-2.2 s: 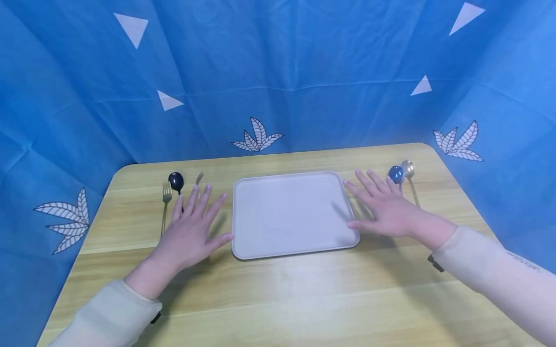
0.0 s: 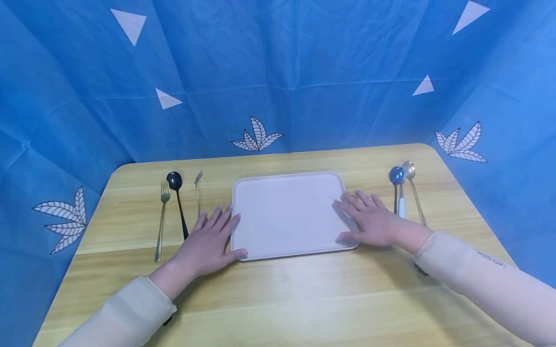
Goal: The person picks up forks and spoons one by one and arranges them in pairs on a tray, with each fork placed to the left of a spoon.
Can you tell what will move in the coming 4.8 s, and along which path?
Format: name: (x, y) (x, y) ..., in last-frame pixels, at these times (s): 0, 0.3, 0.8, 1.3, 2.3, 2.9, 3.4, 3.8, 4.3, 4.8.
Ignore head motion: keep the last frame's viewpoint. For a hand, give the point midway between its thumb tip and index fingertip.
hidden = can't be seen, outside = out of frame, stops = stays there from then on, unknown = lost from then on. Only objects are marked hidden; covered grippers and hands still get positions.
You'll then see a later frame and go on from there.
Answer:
left hand: (238, 233) (237, 232) (234, 226) (230, 227) (229, 224) (228, 230) (223, 218) (210, 207) (195, 199) (191, 199)
right hand: (335, 219) (336, 219) (338, 214) (344, 215) stops

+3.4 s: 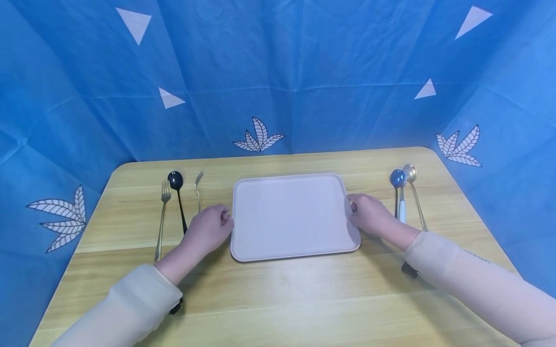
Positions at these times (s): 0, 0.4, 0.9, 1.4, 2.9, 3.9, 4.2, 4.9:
left hand: (225, 217) (211, 207) (197, 198) (192, 199) (193, 204) stops

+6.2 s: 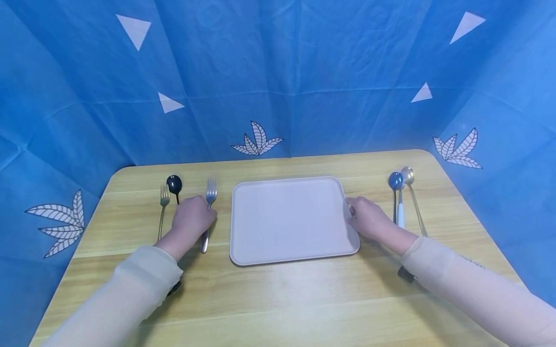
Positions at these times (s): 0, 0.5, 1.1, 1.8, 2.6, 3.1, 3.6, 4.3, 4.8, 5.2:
silver fork: (208, 213) (215, 214) (221, 216) (230, 217) (239, 219) (241, 219) stops
left hand: (203, 217) (210, 218) (217, 219) (225, 218) (235, 221) (238, 223) stops

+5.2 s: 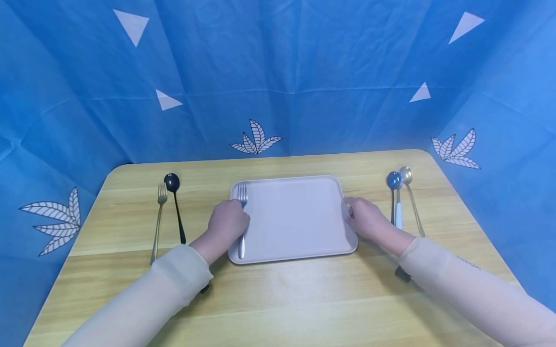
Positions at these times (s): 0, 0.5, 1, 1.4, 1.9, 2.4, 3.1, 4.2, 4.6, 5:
left hand: (238, 219) (231, 211) (218, 206) (205, 200) (189, 199) (176, 200) (172, 203) (174, 207) stops

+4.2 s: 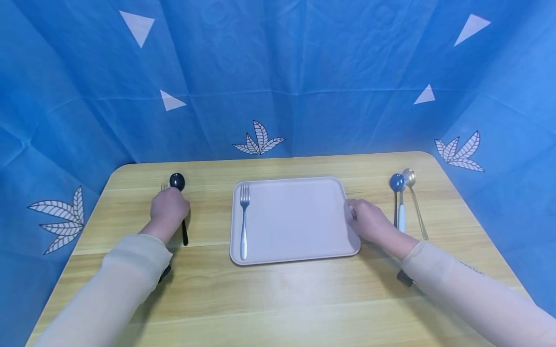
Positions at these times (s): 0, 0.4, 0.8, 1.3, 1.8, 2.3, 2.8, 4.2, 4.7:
black spoon: (182, 207) (181, 209) (184, 211) (185, 212) (187, 214) (189, 216) (193, 219) (210, 221) (215, 220)
left hand: (177, 207) (179, 209) (178, 208) (180, 212) (181, 212) (184, 214) (189, 216) (205, 219) (210, 219)

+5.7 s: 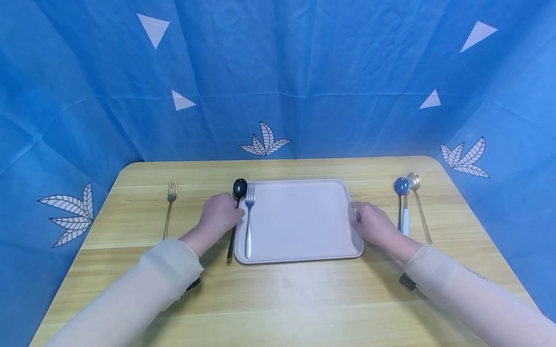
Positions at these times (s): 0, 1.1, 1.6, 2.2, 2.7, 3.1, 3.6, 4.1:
black spoon: (235, 217) (251, 217) (255, 217) (258, 219) stops
left hand: (232, 215) (247, 216) (252, 215) (255, 217) (255, 217) (257, 216) stops

